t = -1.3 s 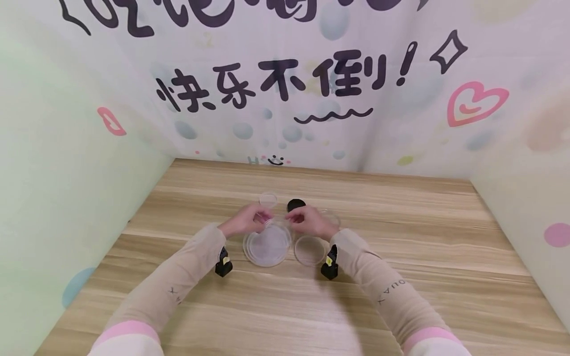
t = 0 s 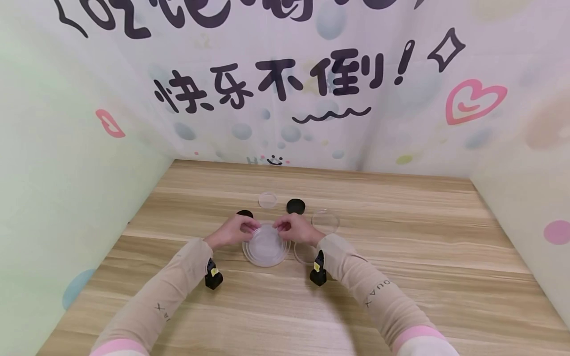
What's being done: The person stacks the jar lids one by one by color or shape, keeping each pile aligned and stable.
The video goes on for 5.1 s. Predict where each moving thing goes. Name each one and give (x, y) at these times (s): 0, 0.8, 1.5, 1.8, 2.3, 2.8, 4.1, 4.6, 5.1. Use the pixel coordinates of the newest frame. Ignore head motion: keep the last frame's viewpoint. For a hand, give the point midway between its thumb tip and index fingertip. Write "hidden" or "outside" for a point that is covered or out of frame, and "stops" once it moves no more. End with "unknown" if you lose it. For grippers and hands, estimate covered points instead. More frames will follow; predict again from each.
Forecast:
left hand: (255, 232) (256, 232) (266, 217) (279, 207) (307, 210) (316, 213) (319, 216) (319, 216) (315, 209)
right hand: (277, 231) (275, 231) (287, 218) (303, 211) (326, 210) (335, 210) (335, 215) (337, 214) (337, 207)

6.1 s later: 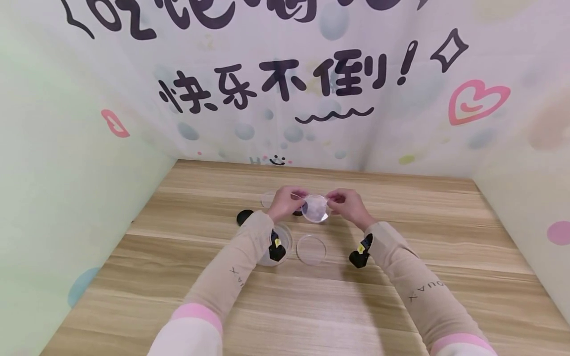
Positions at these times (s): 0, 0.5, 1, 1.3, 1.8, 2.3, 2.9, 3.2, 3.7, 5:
glossy clear plastic lid: (315, 209) (304, 212) (288, 217) (279, 220) (270, 232) (264, 236) (262, 239) stops
left hand: (305, 198) (294, 203) (282, 206) (274, 210) (266, 220) (261, 225) (260, 229) (260, 231) (260, 231) (270, 222)
right hand: (327, 201) (313, 203) (298, 208) (291, 211) (284, 222) (279, 227) (278, 230) (277, 231) (277, 231) (290, 222)

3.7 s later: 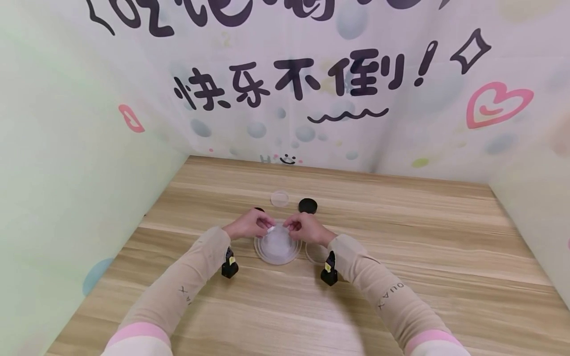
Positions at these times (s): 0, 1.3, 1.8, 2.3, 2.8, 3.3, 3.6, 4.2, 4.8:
medium translucent plastic lid: (319, 250) (319, 250) (319, 250) (319, 250) (319, 250) (323, 250) (328, 249) (335, 243) (336, 240)
left hand: (270, 230) (280, 221) (303, 223) (314, 228) (318, 234) (318, 235) (321, 235) (325, 232) (325, 230)
right hand: (287, 231) (300, 222) (314, 223) (326, 231) (331, 239) (333, 241) (336, 239) (339, 231) (344, 231)

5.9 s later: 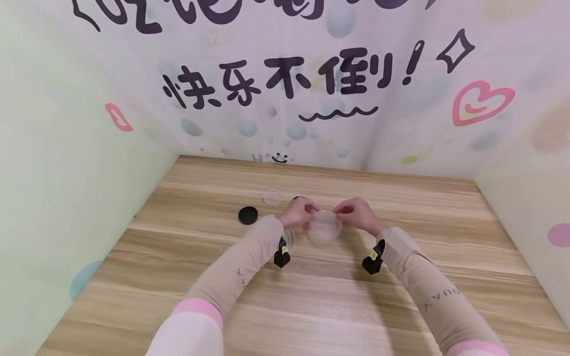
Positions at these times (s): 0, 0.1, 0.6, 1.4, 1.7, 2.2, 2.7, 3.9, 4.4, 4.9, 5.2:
medium translucent plastic lid: (325, 226) (322, 223) (308, 217) (279, 230) (274, 235) (270, 238) stops
left hand: (315, 215) (313, 213) (299, 206) (272, 217) (266, 221) (262, 226) (262, 226) (263, 216) (264, 198) (265, 188) (264, 189)
right hand: (333, 215) (331, 213) (317, 207) (289, 219) (284, 224) (280, 228) (280, 228) (283, 220) (285, 201) (282, 191) (281, 189)

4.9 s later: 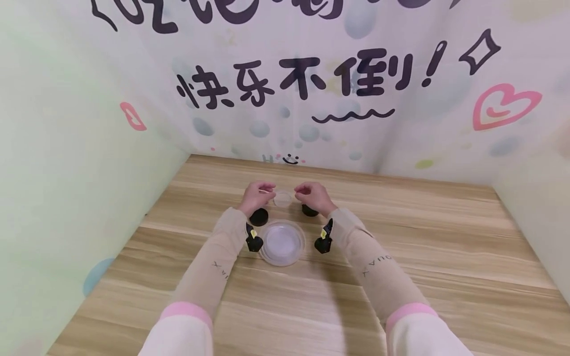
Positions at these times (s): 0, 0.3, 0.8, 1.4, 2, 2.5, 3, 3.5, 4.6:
small clear plastic lid: (283, 200) (283, 200) (281, 199) (280, 201) (279, 204) (279, 205) (281, 200) (287, 198) (285, 223)
left hand: (276, 189) (275, 191) (276, 195) (275, 197) (274, 201) (273, 199) (274, 193) (280, 190) (280, 214)
right hand: (294, 193) (293, 191) (286, 193) (287, 197) (285, 202) (285, 203) (288, 195) (292, 192) (293, 217)

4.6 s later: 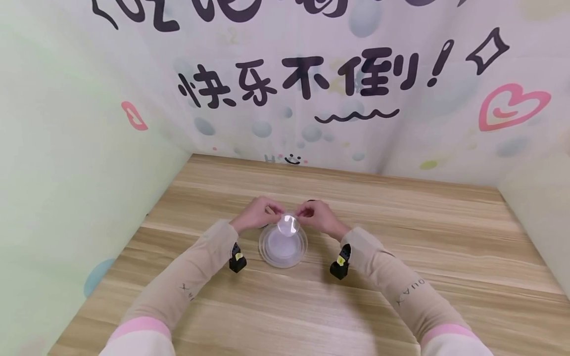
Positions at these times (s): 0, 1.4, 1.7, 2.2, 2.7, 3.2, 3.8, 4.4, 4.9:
small clear plastic lid: (288, 224) (283, 239) stops
left hand: (282, 216) (278, 232) (278, 233) (279, 231) (276, 221) (258, 209) (253, 209) (254, 216) (259, 214)
right hand: (296, 218) (291, 234) (291, 234) (291, 235) (290, 227) (279, 207) (272, 210) stops

